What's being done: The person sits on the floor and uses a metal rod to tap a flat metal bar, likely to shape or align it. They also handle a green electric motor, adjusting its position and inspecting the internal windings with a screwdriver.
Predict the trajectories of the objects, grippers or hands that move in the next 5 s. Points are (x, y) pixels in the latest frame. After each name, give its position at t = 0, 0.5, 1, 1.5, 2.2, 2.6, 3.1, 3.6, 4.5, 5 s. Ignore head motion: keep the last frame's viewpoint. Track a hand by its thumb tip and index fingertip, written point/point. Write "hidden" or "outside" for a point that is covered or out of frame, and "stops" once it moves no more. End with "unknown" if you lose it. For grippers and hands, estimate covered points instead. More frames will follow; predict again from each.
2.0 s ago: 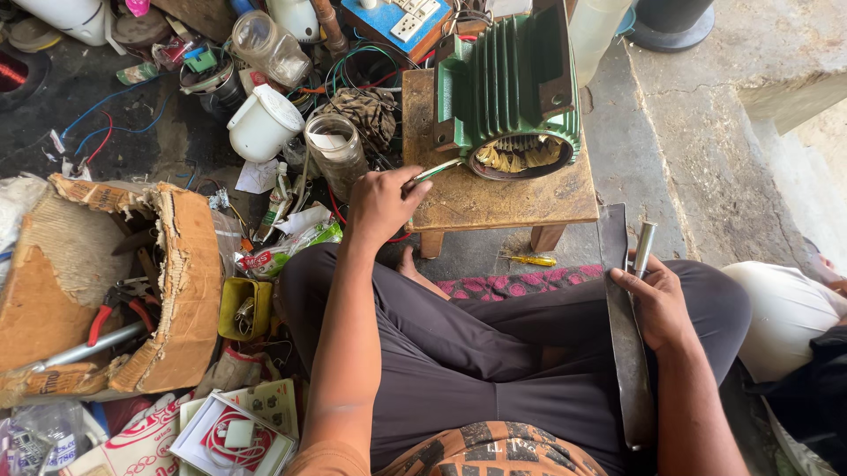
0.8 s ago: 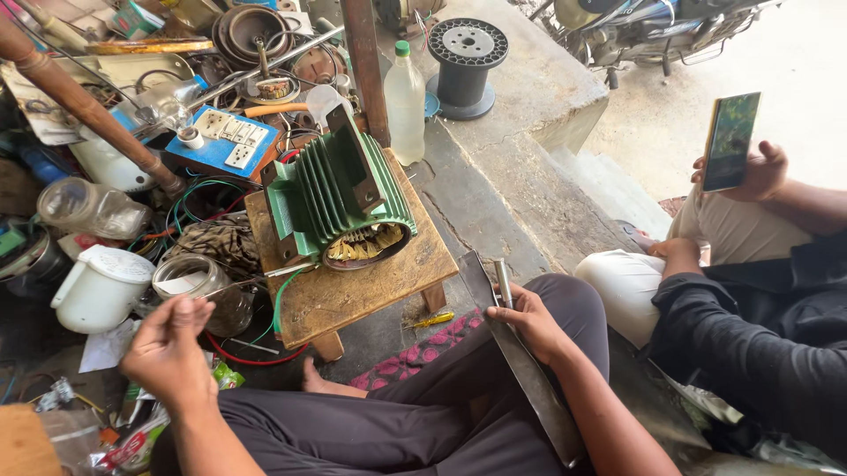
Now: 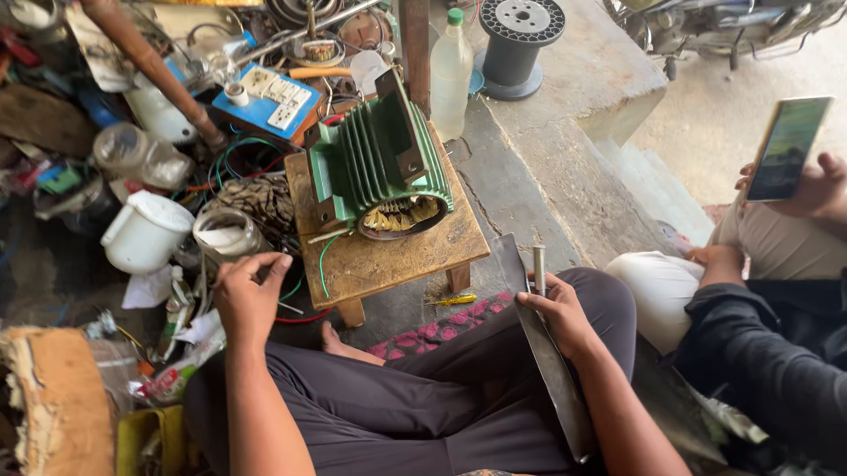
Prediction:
flat dark metal bar: (545, 349) (495, 364) (454, 344) (436, 351) (421, 336) (424, 325) (411, 319) (410, 315) (416, 305) (422, 325)
shiny metal rod: (540, 274) (508, 305) (479, 284) (449, 317) (467, 354) (467, 373) (464, 377) (459, 357) (479, 334) (478, 334)
left hand: (288, 260)/(276, 259) (210, 252)/(201, 257) (437, 381)/(440, 342) (437, 396)/(459, 388) (431, 385)/(446, 378) (436, 379)/(451, 371) (424, 367)/(440, 360) (415, 344)/(434, 339) (424, 345)/(448, 342) (425, 342)/(446, 346)
right hand: (521, 294)/(522, 275) (479, 329)/(490, 298) (447, 307)/(461, 294) (439, 342)/(445, 314) (462, 369)/(459, 350) (468, 387)/(454, 361) (467, 389)/(449, 357) (468, 371)/(451, 340) (480, 348)/(474, 316) (480, 348)/(474, 316)

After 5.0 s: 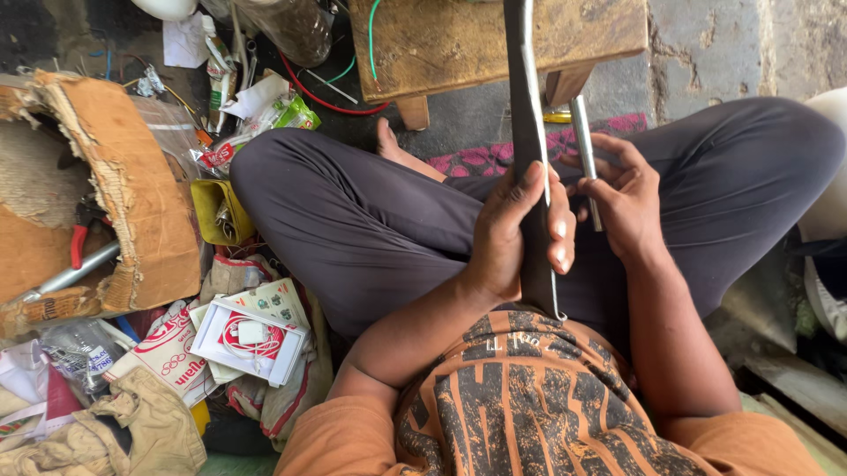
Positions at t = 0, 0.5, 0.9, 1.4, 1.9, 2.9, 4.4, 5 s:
flat dark metal bar: (529, 139) (536, 122) (539, 129) (533, 118) (536, 105) (528, 112) (539, 128) (539, 118)
shiny metal rod: (586, 161) (583, 150) (581, 139) (580, 139) (591, 132) (602, 128) (573, 66) (584, 86)
left hand: (529, 165)/(557, 175) (548, 175)/(563, 202) (567, 197)/(575, 193) (561, 171)/(572, 177) (539, 139)/(568, 179) (533, 152)/(564, 158) (545, 158)/(563, 187) (548, 171)/(568, 193)
right hand: (583, 179)/(589, 136) (581, 176)/(587, 127) (583, 175)/(587, 130) (580, 167)/(587, 131) (589, 162)/(598, 132) (594, 161)/(608, 124) (573, 95)/(592, 57) (580, 113)/(604, 78)

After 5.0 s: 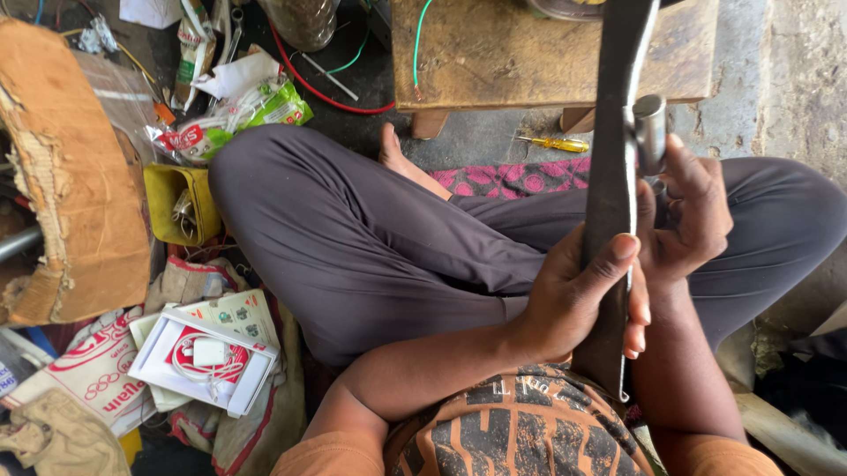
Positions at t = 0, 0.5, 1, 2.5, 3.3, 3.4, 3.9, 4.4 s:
flat dark metal bar: (611, 178) (611, 173) (603, 164) stops
shiny metal rod: (651, 145) (647, 147) (633, 144) (708, 73) (710, 63) (722, 64) (716, 62) (726, 60)
left hand: (623, 243)/(629, 263) (620, 233)/(633, 242) (616, 212)/(638, 212) (620, 213)/(628, 240) (617, 209)/(621, 232) (620, 209)/(623, 231) (621, 205)/(626, 223) (616, 205)/(628, 217)
right hand: (641, 172)/(677, 142) (634, 177)/(673, 157) (628, 176)/(665, 151) (692, 108)/(742, 58) (696, 101)/(742, 59) (702, 101)/(755, 57) (698, 100)/(749, 59) (704, 102)/(759, 58)

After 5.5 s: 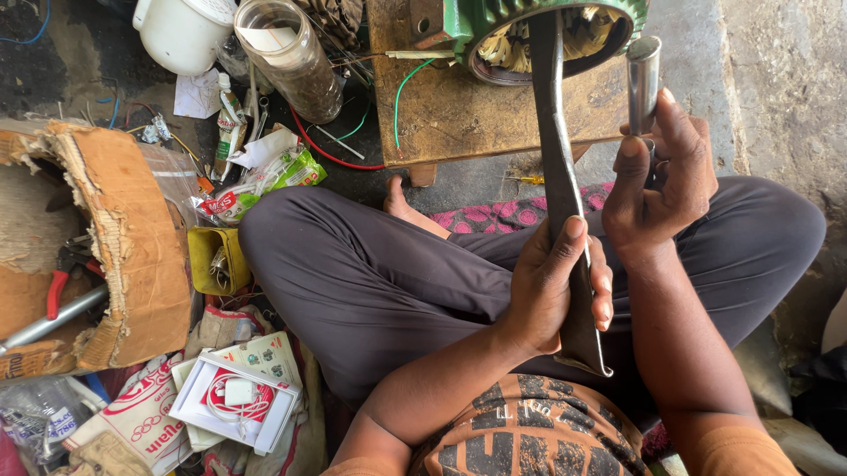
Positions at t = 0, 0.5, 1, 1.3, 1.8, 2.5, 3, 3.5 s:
flat dark metal bar: (561, 188) (561, 189) (563, 188) (562, 188) (564, 188) (561, 192) (560, 192) (578, 226)
shiny metal rod: (643, 103) (644, 101) (643, 100) (643, 101) (646, 100) (587, 108) (616, 104) (595, 140)
left hand: (573, 223)/(587, 239) (572, 222)/(588, 238) (574, 224)/(588, 243) (572, 224)/(587, 238) (573, 225)/(587, 244) (572, 223)/(588, 238) (573, 231)/(587, 251) (609, 292)/(608, 289)
right hand: (631, 135)/(666, 96) (632, 135)/(666, 98) (632, 134)/(669, 97) (631, 134)/(666, 98) (633, 135)/(670, 96) (599, 131)/(607, 99) (615, 132)/(639, 97) (566, 163)/(592, 123)

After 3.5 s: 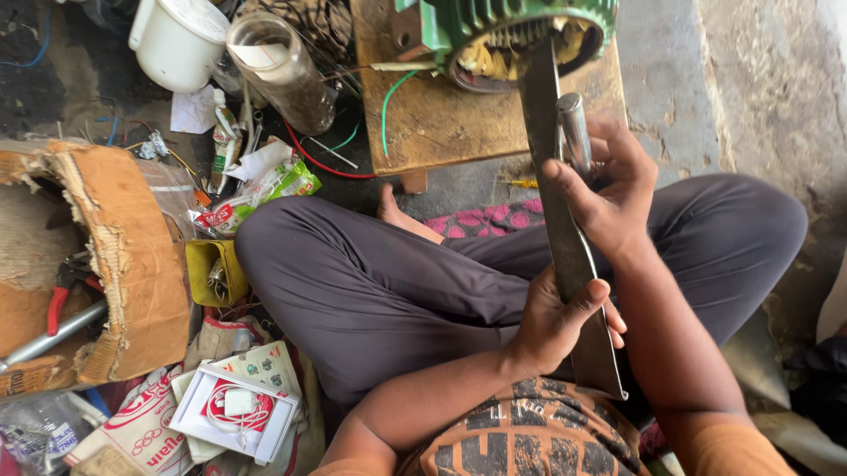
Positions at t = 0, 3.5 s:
flat dark metal bar: (564, 225) (561, 326)
shiny metal rod: (576, 139) (506, 255)
left hand: (597, 289)/(597, 286) outside
right hand: (549, 163)/(572, 123) (510, 279)/(511, 240)

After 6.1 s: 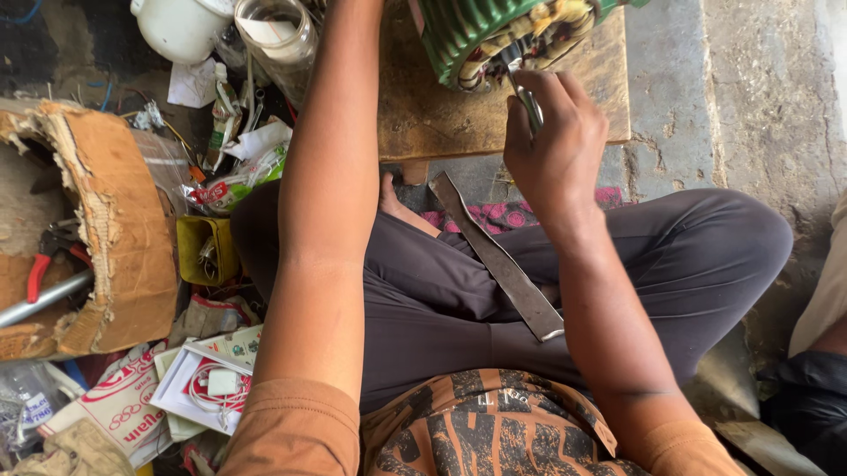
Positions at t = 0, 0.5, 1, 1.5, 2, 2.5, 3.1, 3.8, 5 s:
shiny metal rod: (525, 95) (573, 207) (606, 224) (610, 252) (528, 239) (548, 142) (529, 70) (528, 59) (525, 77)
right hand: (519, 101)/(526, 71) (572, 217)/(582, 157) (613, 229)/(609, 188) (608, 275)/(614, 259) (540, 288)/(549, 246) (556, 187)/(566, 148) (529, 95)/(539, 52) (533, 96)/(533, 67) (532, 90)/(532, 58)

